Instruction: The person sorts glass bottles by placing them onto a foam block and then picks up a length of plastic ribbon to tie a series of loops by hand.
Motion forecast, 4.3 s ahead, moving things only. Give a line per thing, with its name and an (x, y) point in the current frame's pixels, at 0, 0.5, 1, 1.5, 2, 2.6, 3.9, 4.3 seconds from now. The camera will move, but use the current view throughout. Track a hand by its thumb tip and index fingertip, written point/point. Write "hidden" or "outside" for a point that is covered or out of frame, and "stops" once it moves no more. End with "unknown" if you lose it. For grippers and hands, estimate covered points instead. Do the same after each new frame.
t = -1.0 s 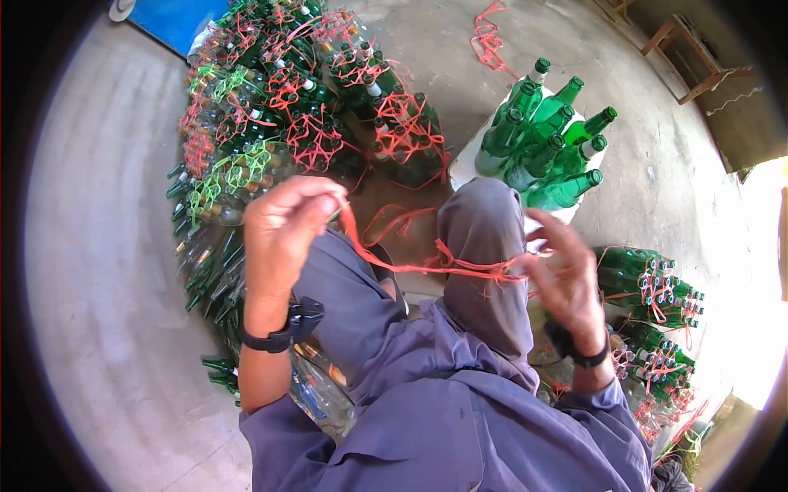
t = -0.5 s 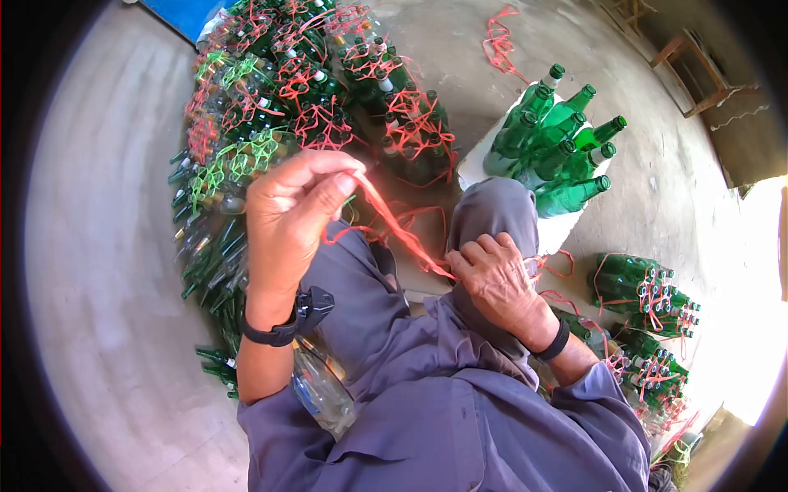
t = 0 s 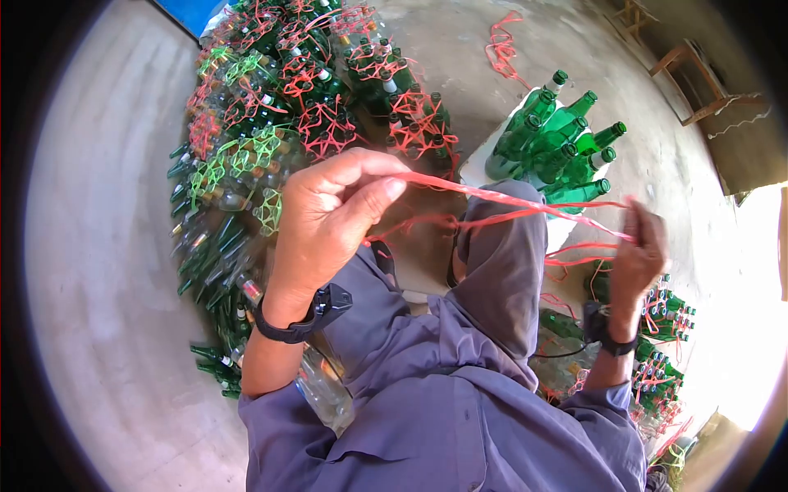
long red plastic ribbon: (511, 200) (540, 228) (479, 264) (473, 273) (516, 255) (505, 237) (448, 223) (452, 235)
left hand: (396, 183)/(403, 171) (444, 193)/(448, 187) (427, 255)/(428, 242) (380, 287)/(377, 272) (348, 237)/(350, 228) (275, 179)/(283, 172) (300, 194)/(306, 192) (277, 196)/(284, 194)
right hand: (627, 221)/(630, 205) (646, 275)/(655, 263) (524, 229)/(526, 210) (537, 212)/(537, 209) (655, 224)/(647, 227) (690, 244)/(684, 246) (526, 225)/(520, 213) (569, 257)/(568, 258)

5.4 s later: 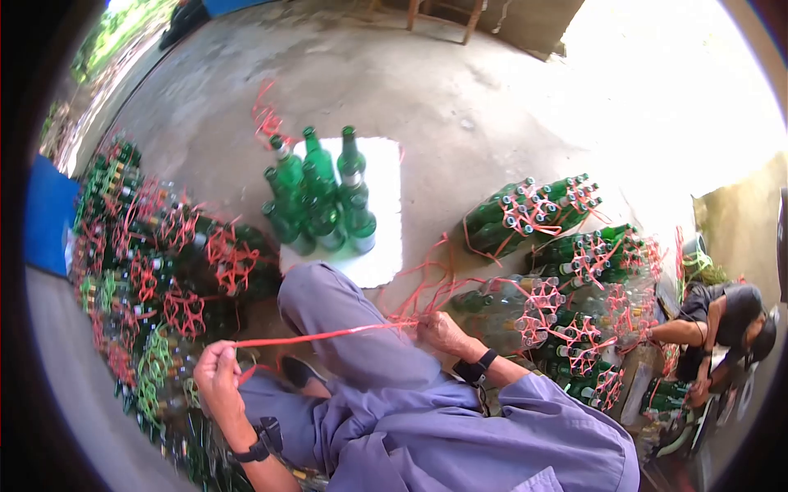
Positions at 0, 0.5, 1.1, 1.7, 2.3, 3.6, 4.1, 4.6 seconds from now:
long red plastic ribbon: (351, 331) (368, 327) (375, 325) (385, 324) (372, 308) (334, 253) (315, 277) (311, 275)
left hand: (227, 348)/(230, 347) (265, 334)/(267, 337) (277, 318)/(281, 323) (319, 302)/(318, 305) (356, 306)/(354, 305) (208, 301)/(210, 309) (157, 322)/(160, 331) (159, 317)/(164, 323)
right hand: (418, 327)/(420, 331) (423, 324)/(428, 324) (433, 314)/(433, 311) (435, 281)/(431, 257) (388, 308)/(380, 306) (454, 213)/(459, 214) (465, 228)/(473, 235) (478, 225)/(487, 231)

